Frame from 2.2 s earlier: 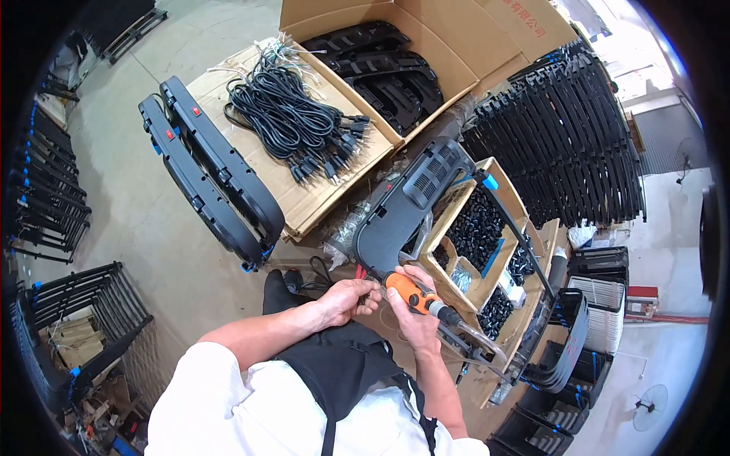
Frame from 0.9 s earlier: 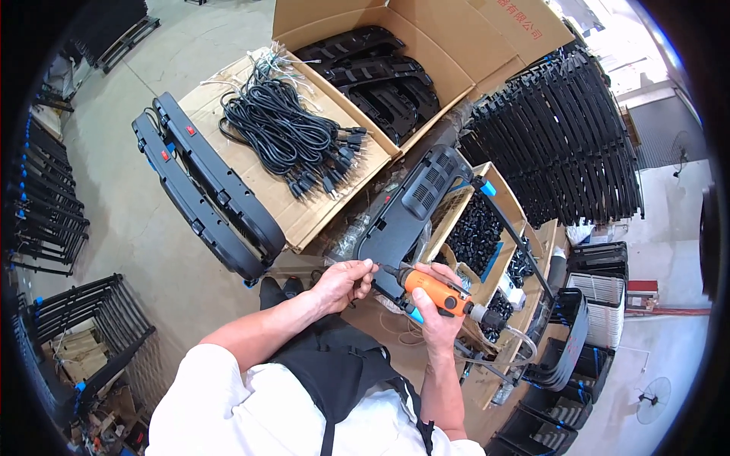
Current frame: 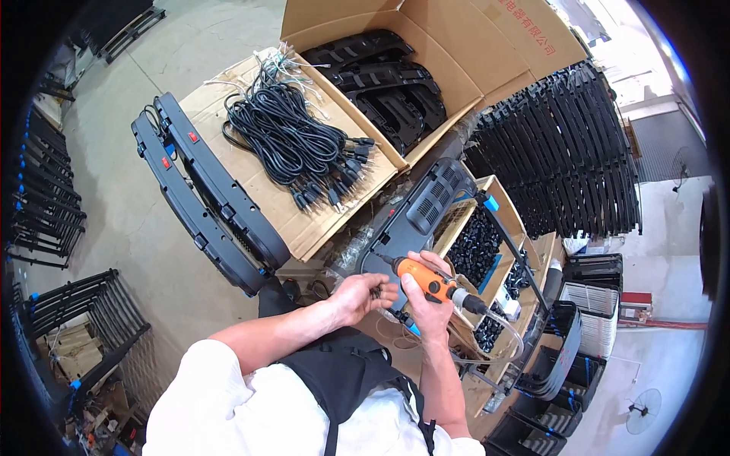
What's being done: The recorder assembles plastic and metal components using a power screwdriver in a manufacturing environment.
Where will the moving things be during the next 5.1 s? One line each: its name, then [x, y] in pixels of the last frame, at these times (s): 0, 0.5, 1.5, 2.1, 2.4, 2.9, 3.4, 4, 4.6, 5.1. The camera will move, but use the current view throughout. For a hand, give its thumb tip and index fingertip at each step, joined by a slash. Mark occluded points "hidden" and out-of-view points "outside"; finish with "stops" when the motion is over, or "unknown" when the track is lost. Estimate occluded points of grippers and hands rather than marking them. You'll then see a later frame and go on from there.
orange pneumatic screwdriver: [425, 280] [409, 263] [443, 273] [509, 249] [528, 210] [509, 187] [505, 184] [519, 191] [512, 177] [497, 166]
left hand: [378, 274]/[388, 280] [371, 282]/[378, 286] [372, 247]/[382, 256] [443, 227]/[454, 239] [447, 250]/[454, 256] [444, 238]/[450, 243] [455, 219]/[458, 223] [457, 183]/[463, 190] [465, 189]/[472, 193] [461, 208]/[469, 218]
right hand: [405, 279]/[424, 256] [390, 263]/[402, 243] [424, 275]/[441, 248] [495, 246]/[507, 228] [518, 206]/[526, 195] [500, 186]/[504, 177] [494, 185]/[496, 178] [507, 189]/[513, 174] [499, 175]/[506, 163] [485, 167]/[489, 157]

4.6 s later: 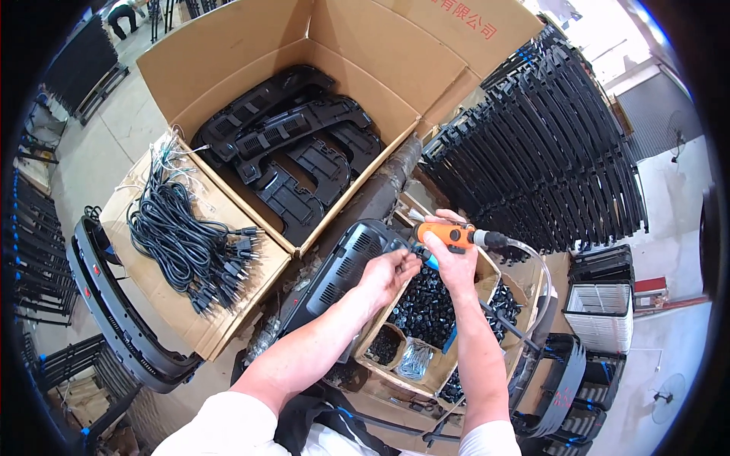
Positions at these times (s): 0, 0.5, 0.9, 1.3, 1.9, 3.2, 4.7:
orange pneumatic screwdriver: [448, 235] [430, 219] [428, 218] [429, 230] [423, 254] [385, 241] [474, 394]
left hand: [399, 249]/[409, 252] [392, 276]/[404, 286] [382, 279]/[392, 286] [369, 262]/[380, 267] [359, 243]/[372, 246] [339, 331]/[351, 334] [390, 280]/[390, 270]
right hand: [428, 237]/[440, 214] [411, 225]/[419, 208] [409, 223]/[415, 211] [410, 235]/[419, 211] [399, 260]/[409, 228] [365, 244]/[379, 219] [464, 392]/[474, 380]

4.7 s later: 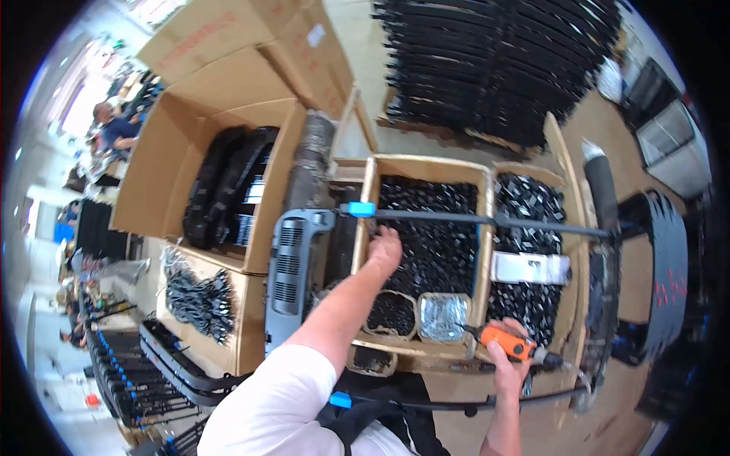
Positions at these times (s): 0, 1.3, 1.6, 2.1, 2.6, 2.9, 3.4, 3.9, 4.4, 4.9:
orange pneumatic screwdriver: [508, 343] [451, 267] stops
left hand: [392, 245]/[389, 236] [372, 338]/[380, 338] [368, 338]/[376, 335] [368, 332]/[375, 333] [373, 331]/[380, 331] [369, 332]/[377, 332] [369, 337]/[376, 341] [366, 336]/[376, 342] [345, 330]/[358, 337] [304, 377]/[321, 377]
right hand: [491, 344]/[508, 321] [454, 306]/[460, 300] [453, 304]/[462, 298] [458, 290]/[454, 301] [385, 320]/[385, 320] [380, 330]/[378, 328] [370, 337]/[373, 335] [367, 336]/[370, 330] [337, 345]/[340, 331] [280, 337]/[274, 327]

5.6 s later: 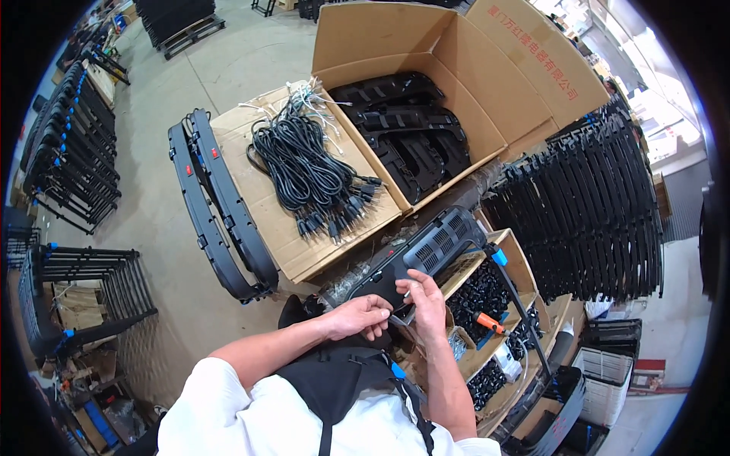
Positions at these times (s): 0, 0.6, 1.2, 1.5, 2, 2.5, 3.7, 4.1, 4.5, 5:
left hand: [388, 312]/[393, 315] [400, 298]/[404, 308] [403, 294]/[410, 307] [394, 308]/[400, 319] [409, 321]/[411, 328] [410, 328]/[411, 335] [430, 319]/[428, 325] [435, 305]/[437, 312] [438, 304]/[447, 313] [428, 326]/[434, 334]
right hand: [415, 283]/[408, 274] [409, 297]/[408, 290] [441, 246]/[447, 236] [436, 225]/[439, 215] [444, 238]/[448, 224] [440, 324]/[438, 320] [421, 323]/[419, 319] [440, 322]/[439, 318] [456, 328]/[456, 320] [475, 316]/[475, 318]

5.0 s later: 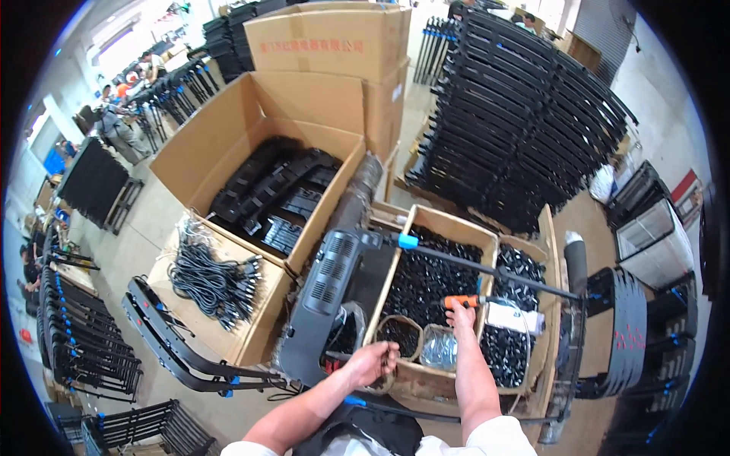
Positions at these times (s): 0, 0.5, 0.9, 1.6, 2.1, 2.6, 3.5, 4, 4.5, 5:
orange pneumatic screwdriver: [461, 301] [448, 292] [455, 302] [358, 330] [355, 306] [352, 283] [347, 231] [333, 224] [335, 224] [348, 267]
left hand: [383, 343]/[394, 347] [374, 353]/[382, 355] [366, 337]/[375, 339] [322, 312]/[332, 313] [317, 308]/[327, 305] [326, 284]/[338, 280] [343, 298]/[355, 299] [341, 297]/[351, 299] [331, 290]/[341, 292] [320, 278]/[329, 277]
right hand: [450, 299]/[454, 299] [431, 290]/[443, 283] [437, 303]/[448, 289] [340, 335]/[351, 307] unknown

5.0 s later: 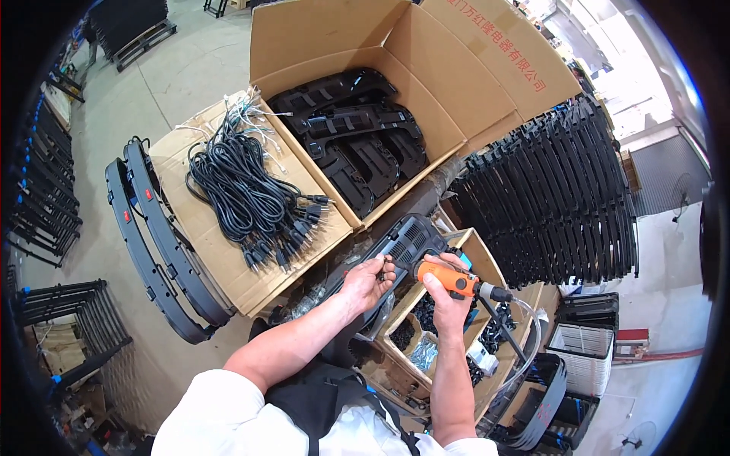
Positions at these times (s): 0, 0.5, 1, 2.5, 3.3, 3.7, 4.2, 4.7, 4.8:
orange pneumatic screwdriver: [448, 279] [446, 273] [440, 250] [425, 330] [398, 318] [386, 310] [379, 304] [394, 345] [392, 345]
left hand: [379, 255]/[389, 259] [385, 262]/[397, 265] [388, 300]/[396, 307] [354, 296]/[365, 301] [355, 326]/[363, 329] [349, 329]/[356, 336] [341, 329]/[345, 341] [329, 313]/[340, 319] [328, 311]/[339, 318]
right hand: [427, 277]/[443, 257] [427, 272]/[442, 251] [420, 247]/[436, 229] [404, 331]/[423, 305] [375, 319]/[394, 295] [362, 313]/[376, 289] [357, 309]/[369, 285] [372, 349]/[391, 320] [372, 350]/[390, 322]

